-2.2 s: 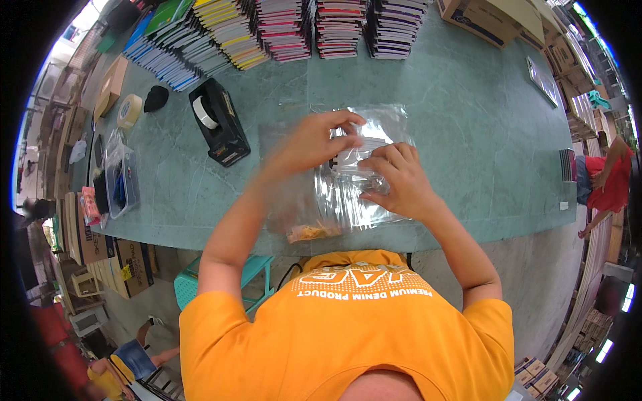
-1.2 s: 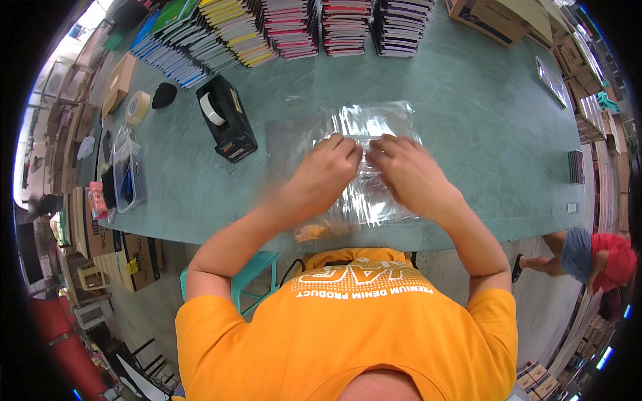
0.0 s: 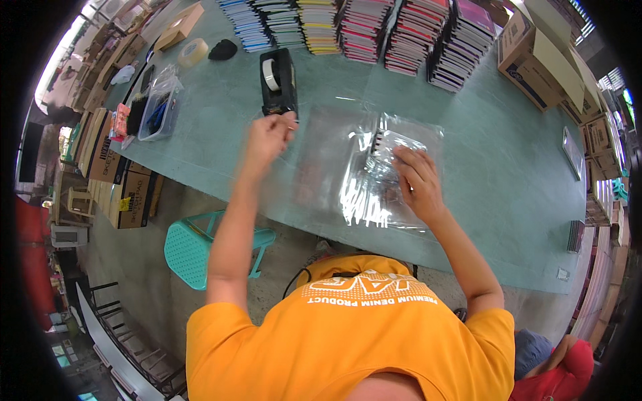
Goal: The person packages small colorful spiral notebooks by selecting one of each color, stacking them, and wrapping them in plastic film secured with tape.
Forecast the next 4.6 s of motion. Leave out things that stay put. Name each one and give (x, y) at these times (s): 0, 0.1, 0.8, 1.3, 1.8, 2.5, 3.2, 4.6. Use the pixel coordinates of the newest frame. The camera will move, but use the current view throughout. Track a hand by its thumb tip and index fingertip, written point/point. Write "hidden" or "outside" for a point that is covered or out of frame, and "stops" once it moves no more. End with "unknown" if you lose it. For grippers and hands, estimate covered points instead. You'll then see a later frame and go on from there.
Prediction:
plastic-wrapped notebook bundle with purple cover: (396, 155) (396, 154) (393, 153) (386, 154) (398, 149) (383, 152) (387, 156) (382, 146)
left hand: (288, 121)/(290, 133) (334, 135)/(338, 153) (391, 204)/(383, 205) (380, 161)/(371, 138) (376, 109)/(378, 111) (349, 206)/(370, 206) (370, 151)/(391, 139) (374, 168)/(384, 147)
right hand: (403, 174)/(396, 160) (401, 172)/(396, 156) (385, 163)/(383, 125) (384, 168)/(400, 139) (434, 150)/(424, 141) (398, 181)/(394, 159) (389, 184)/(383, 158) (387, 177)/(388, 162)

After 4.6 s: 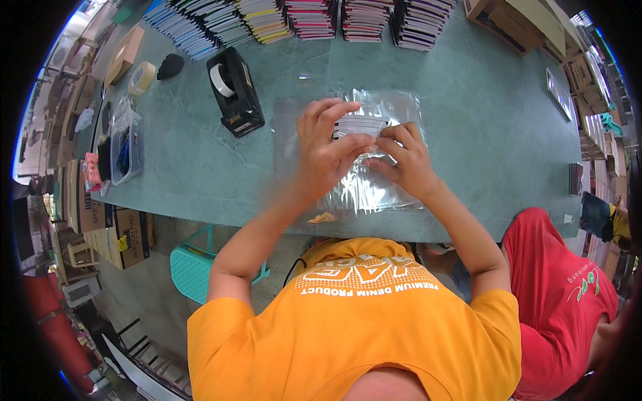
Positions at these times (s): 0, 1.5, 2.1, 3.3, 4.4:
plastic-wrapped notebook bundle with purple cover: (359, 133) (360, 137) (343, 136) (355, 129) (339, 164)
left hand: (357, 156)/(362, 133) (349, 143)/(352, 114) (339, 154)/(341, 143) (336, 148)/(337, 139) (228, 96)/(233, 105)
right hand: (373, 161)/(370, 146) (367, 149)/(371, 123) (349, 159)/(349, 152) (348, 148)/(348, 138) (368, 170)/(350, 148)

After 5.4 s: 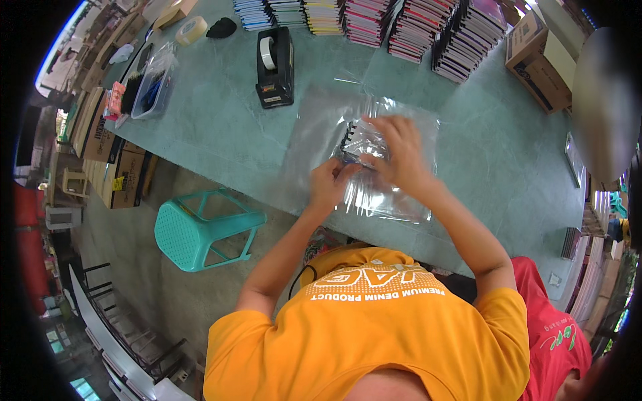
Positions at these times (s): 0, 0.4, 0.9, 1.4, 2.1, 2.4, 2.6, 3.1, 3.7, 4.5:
plastic-wrapped notebook bundle with purple cover: (365, 143) (448, 136) (538, 168) (596, 211) (579, 241) (586, 241) stops
stack of colorful spiral notebooks with blue cover: hidden hidden hidden hidden hidden hidden hidden outside outside (325, 31)
left hand: (355, 174)/(343, 172) (400, 163)/(403, 122) (439, 252)/(454, 246) (447, 230)/(453, 226) (444, 233)/(452, 230) (451, 220)/(456, 215) (449, 170)/(459, 163) outside outside outside
right hand: (369, 155)/(370, 120) (438, 116)/(422, 130) (486, 177)/(515, 167) (576, 226)/(595, 218) (565, 254)/(580, 247) (548, 168)/(565, 155) (531, 128)/(545, 104) (421, 82)/(416, 51) outside (348, 28)/(331, 27)

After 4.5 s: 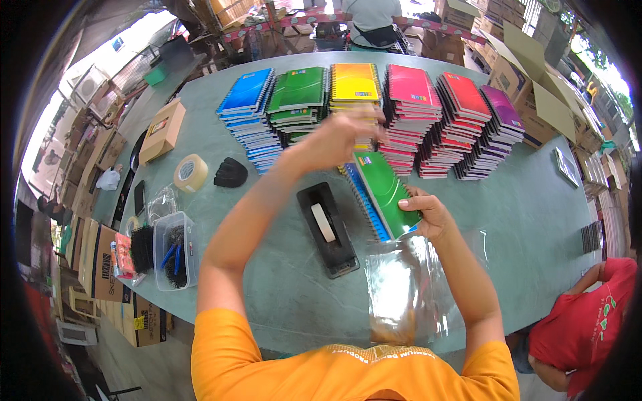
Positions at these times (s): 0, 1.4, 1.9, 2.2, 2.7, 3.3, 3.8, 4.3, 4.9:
stack of colorful spiral notebooks with blue cover: (381, 195) (438, 200) (455, 200) (462, 211) (468, 217) (480, 243) (498, 233) (513, 225) (509, 230)
left hand: (359, 137)/(373, 127) (431, 173)/(431, 159) (455, 200)/(464, 186) (454, 110)/(455, 96) (451, 106)/(462, 99) (460, 97)/(463, 89) (449, 107)/(450, 98) (508, 175)/(519, 182) (521, 187)/(521, 164)
right hand: (406, 190)/(384, 189) (455, 190)/(435, 185) (473, 191)/(454, 187) (475, 209)/(462, 202) (485, 209)/(470, 205) (504, 227)/(481, 225) (513, 229)/(497, 223) (521, 217)/(506, 207) (516, 228)/(500, 220)

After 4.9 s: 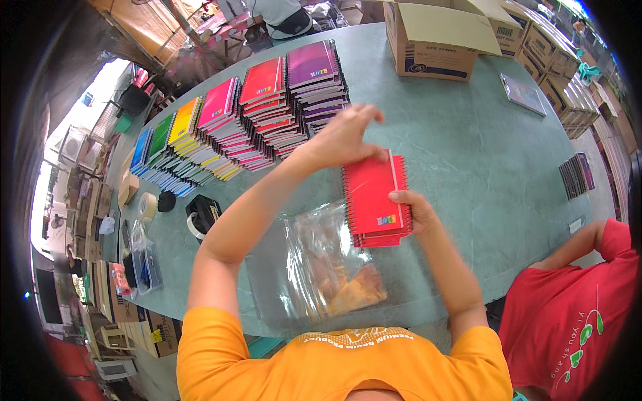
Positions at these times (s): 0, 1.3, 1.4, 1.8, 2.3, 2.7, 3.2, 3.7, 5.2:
stack of colorful spiral notebooks with blue cover: (376, 198) (280, 262) (286, 272) (299, 266) (321, 269) (328, 260) (306, 262) (309, 262) (299, 268)
left hand: (375, 141)/(368, 113) (288, 293)/(266, 250) (293, 294)/(268, 250) (310, 294)/(280, 253) (320, 285)/(304, 258) (320, 282)/(308, 253) (309, 291)/(310, 277) (313, 285)/(302, 270) (285, 262)/(275, 254)
right hand: (391, 194)/(375, 187) (307, 246)/(299, 226) (298, 278)/(306, 239) (297, 293)/(307, 236) (314, 292)/(325, 250) (325, 280)/(332, 246) (310, 268)/(319, 260) (308, 264)/(338, 258) (306, 273)/(311, 267)

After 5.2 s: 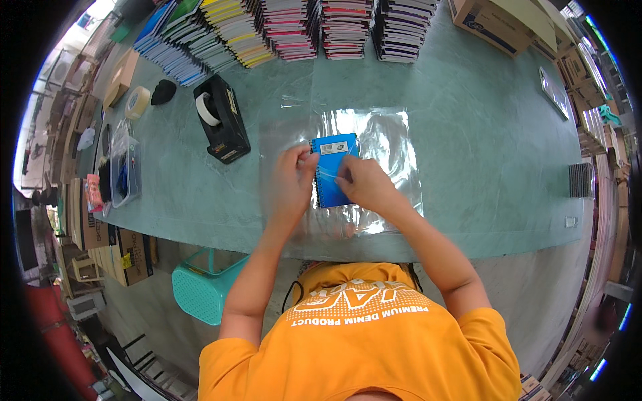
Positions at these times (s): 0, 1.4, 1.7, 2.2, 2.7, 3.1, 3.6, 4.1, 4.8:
stack of colorful spiral notebooks with blue cover: (336, 170) (337, 172) (340, 169) (340, 165) (341, 172) (350, 162) (344, 167) stops
clear plastic wrapping sheet: (343, 174) (342, 175) (337, 172) (349, 172) (355, 176) (360, 169) (346, 168) stops
left hand: (324, 159)/(311, 148) (314, 145)/(315, 138) (305, 160)/(304, 156) (340, 184)/(332, 189) (344, 188)/(336, 189) (347, 190)/(338, 189) (211, 132)/(214, 142) (226, 158)/(221, 167) (334, 175)/(316, 151)
right hand: (342, 178)/(348, 174) (345, 203)/(340, 171) (344, 202)/(339, 161) (339, 200)/(335, 151) (311, 137)/(307, 105) (362, 187)/(343, 168) (350, 167)/(354, 163) (360, 182)/(359, 136) (354, 173)/(378, 144)

